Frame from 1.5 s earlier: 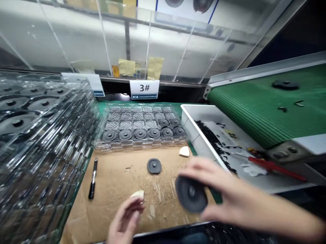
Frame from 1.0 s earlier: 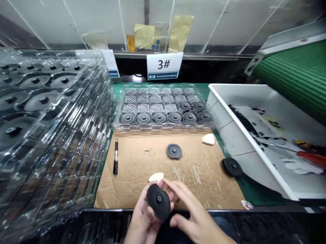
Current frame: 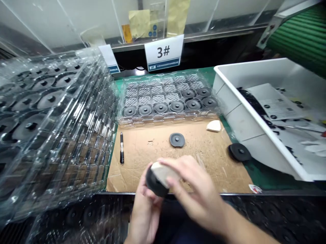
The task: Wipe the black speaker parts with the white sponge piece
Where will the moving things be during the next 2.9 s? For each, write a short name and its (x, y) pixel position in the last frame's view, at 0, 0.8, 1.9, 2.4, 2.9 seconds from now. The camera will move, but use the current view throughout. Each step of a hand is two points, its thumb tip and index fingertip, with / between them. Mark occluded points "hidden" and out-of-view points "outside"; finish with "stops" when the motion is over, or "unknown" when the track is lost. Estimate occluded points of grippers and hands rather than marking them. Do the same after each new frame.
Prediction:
black speaker part: (157, 182) (184, 201) (167, 198) (175, 202) (187, 196)
white sponge wedge: (164, 174) (191, 171) (167, 192) (182, 190) (192, 165)
left hand: (148, 187)/(150, 167) (172, 203)/(178, 173) (165, 195)/(159, 172) (172, 197)/(169, 175) (179, 202)/(178, 174)
right hand: (171, 179)/(161, 165) (199, 171)/(187, 166) (172, 194)/(160, 196) (203, 192)/(183, 193) (195, 165)/(185, 158)

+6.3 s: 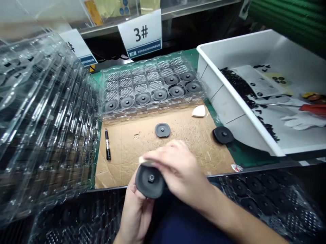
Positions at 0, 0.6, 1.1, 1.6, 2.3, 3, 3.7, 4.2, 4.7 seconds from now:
black speaker part: (150, 180) (153, 191) (154, 185) (153, 183) (151, 180) (154, 181) (155, 189) (155, 189) (146, 175)
white sponge wedge: (145, 161) (143, 176) (162, 198) (141, 183) (175, 161) (167, 176) (170, 155) (157, 190) (172, 162)
left hand: (147, 183)/(147, 163) (148, 185)/(148, 163) (152, 189)/(150, 165) unknown
right hand: (155, 161)/(143, 162) (161, 174)/(149, 166) (165, 193)/(149, 195) (151, 177)/(140, 179) (175, 161)/(167, 155) (170, 178)/(156, 179) (171, 155)/(162, 152) (179, 179)/(162, 174) (170, 162)/(163, 160)

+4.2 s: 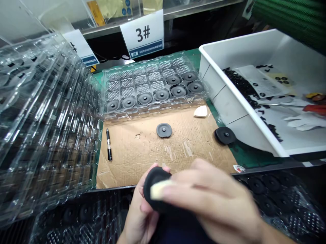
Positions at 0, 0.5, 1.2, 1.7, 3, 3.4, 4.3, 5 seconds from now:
black speaker part: (158, 189) (149, 175) (148, 185) (158, 187) (153, 174) (149, 183) (156, 190) (149, 185)
white sponge wedge: (161, 190) (174, 162) (142, 174) (155, 165) (142, 184) (158, 173) (148, 176) (156, 176)
left hand: (145, 196)/(153, 165) (140, 183)/(144, 160) (152, 184)/(150, 162) (142, 193)/(157, 169) (155, 192)/(153, 164) (140, 189)/(143, 163) (145, 198)/(149, 168) (143, 197)/(144, 167)
right hand: (183, 179)/(166, 175) (173, 162)/(165, 160) (154, 179)/(141, 176) (166, 164)/(153, 164) (159, 196)/(143, 182) (173, 175)/(157, 172) (168, 181)/(150, 177) (167, 184)/(151, 176)

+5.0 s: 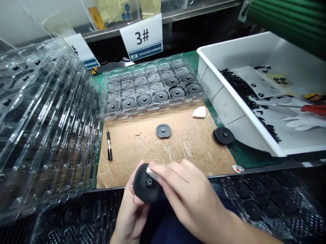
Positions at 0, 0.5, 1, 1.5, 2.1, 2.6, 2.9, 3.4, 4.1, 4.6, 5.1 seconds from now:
black speaker part: (147, 183) (148, 185) (146, 185) (145, 186) (148, 186) (148, 184) (153, 175) (154, 190) (146, 191) (146, 185) (137, 188)
white sponge wedge: (153, 174) (186, 174) (132, 173) (165, 153) (149, 173) (171, 173) (140, 184) (171, 196) (173, 165) (149, 171) (173, 202)
right hand: (164, 182)/(148, 174) (181, 178)/(171, 165) (151, 190)/(136, 181) (169, 154)/(157, 150) (171, 174)/(155, 165) (174, 169)/(166, 165) (165, 194)/(149, 179) (174, 195)/(158, 196) (175, 167)/(165, 161) (166, 183)/(149, 176) (172, 195)/(163, 192)

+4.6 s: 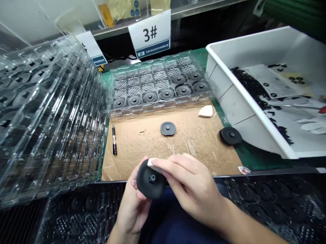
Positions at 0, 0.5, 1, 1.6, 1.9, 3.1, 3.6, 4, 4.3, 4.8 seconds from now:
black speaker part: (151, 179) (143, 180) (155, 189) (153, 178) (151, 178) (158, 184) (164, 186) (160, 183) (158, 181) (153, 170)
white sponge wedge: (155, 165) (177, 198) (150, 173) (185, 193) (194, 168) (178, 154) (189, 158) (142, 206) (144, 203) (174, 157)
left hand: (142, 192)/(146, 161) (131, 187)/(139, 159) (147, 200)/(152, 165) (151, 191)/(145, 160) (146, 192)/(145, 158) (147, 190)/(157, 162) (149, 192)/(162, 166) unknown
right hand: (172, 177)/(155, 169) (176, 191)/(167, 188) (171, 188)/(152, 178) (189, 191)/(177, 182) (197, 166)/(188, 154) (182, 154)/(170, 150) (190, 162)/(178, 156) (161, 196)/(147, 200) (159, 190)/(145, 193) (174, 159)/(167, 153)

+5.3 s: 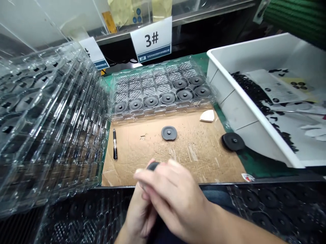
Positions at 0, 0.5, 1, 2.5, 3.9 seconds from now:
black speaker part: (153, 168) (148, 188) (139, 182) (136, 192) (136, 191)
white sponge wedge: (140, 174) (155, 156) (174, 177) (161, 164) (159, 164)
left hand: (151, 186)/(152, 166) (134, 186)/(142, 163) (124, 186)/(136, 164) (118, 204)/(131, 171) (122, 198)/(132, 172)
right hand: (156, 186)/(142, 180) (165, 158)/(152, 157) (176, 173)/(168, 170) (172, 175)/(164, 176) (167, 172)/(162, 163)

